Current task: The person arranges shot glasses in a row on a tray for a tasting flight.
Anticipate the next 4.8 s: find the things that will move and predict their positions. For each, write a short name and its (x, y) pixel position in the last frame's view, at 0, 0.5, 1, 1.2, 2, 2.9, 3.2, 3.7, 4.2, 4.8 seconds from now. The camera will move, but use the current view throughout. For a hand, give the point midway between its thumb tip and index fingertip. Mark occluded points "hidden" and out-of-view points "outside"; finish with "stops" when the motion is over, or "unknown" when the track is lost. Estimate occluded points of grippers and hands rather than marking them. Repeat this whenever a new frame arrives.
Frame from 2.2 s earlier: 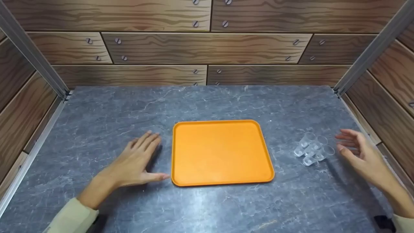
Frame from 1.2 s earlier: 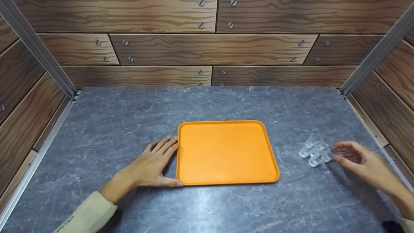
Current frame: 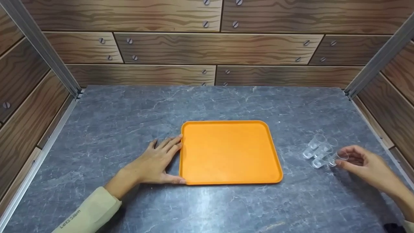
clear shot glass: (337, 159) (345, 155) (349, 150) (354, 148) (354, 139) (326, 129) (316, 128) (297, 131) (280, 130) (263, 137)
right hand: (338, 159) (348, 156) (350, 153) (354, 151) (354, 141) (327, 131) (317, 130) (299, 133) (281, 132) (266, 137)

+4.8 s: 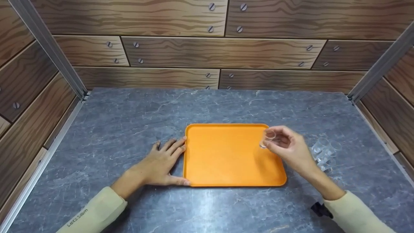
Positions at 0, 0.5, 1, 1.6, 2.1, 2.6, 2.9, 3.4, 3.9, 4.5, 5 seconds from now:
clear shot glass: (267, 140) (250, 144) (236, 145) (219, 146) (206, 150) (197, 148) (195, 146) (193, 147) stops
right hand: (269, 140) (252, 145) (239, 146) (222, 147) (210, 151) (202, 148) (199, 148) (198, 149) (197, 147) stops

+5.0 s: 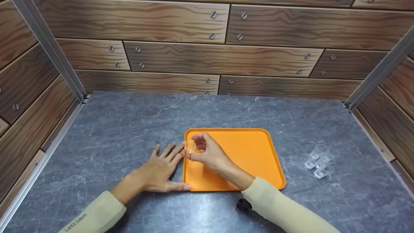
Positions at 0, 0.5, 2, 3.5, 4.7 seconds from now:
right hand: (196, 149) (201, 147) (238, 149) (282, 152) (320, 157)

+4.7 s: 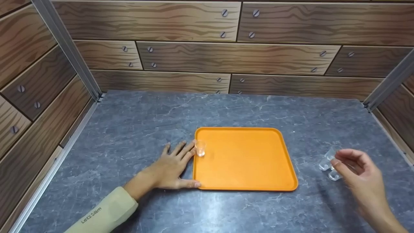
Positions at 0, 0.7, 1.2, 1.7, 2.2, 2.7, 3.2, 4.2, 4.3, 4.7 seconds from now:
clear shot glass: (338, 173) (338, 173) (338, 173) (340, 174) (338, 174) (337, 176) (335, 178) (331, 179) (332, 178) (334, 177)
right hand: (336, 158) (338, 165) (340, 166) (341, 168) (339, 170) (335, 172) (332, 177) (331, 178) (331, 177) (333, 173)

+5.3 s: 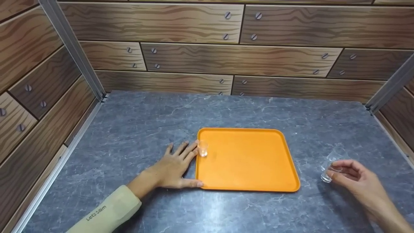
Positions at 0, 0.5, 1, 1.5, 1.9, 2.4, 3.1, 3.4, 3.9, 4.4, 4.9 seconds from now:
clear shot glass: (331, 173) (322, 167) (309, 161) (295, 154) (282, 151) (271, 151) (244, 156) (234, 155) (225, 151) (220, 149) (220, 149)
right hand: (329, 170) (322, 164) (309, 159) (297, 152) (284, 149) (273, 149) (247, 155) (237, 154) (229, 152) (224, 150) (224, 150)

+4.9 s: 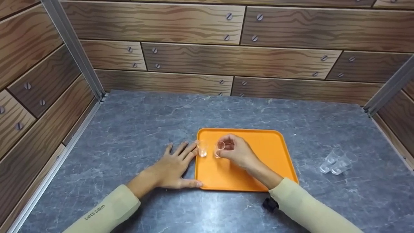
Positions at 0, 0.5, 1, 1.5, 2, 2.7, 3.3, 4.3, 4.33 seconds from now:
right hand: (223, 150) (222, 151) (224, 150) (228, 149) (235, 148) (247, 150) (262, 152) (284, 152) (285, 152)

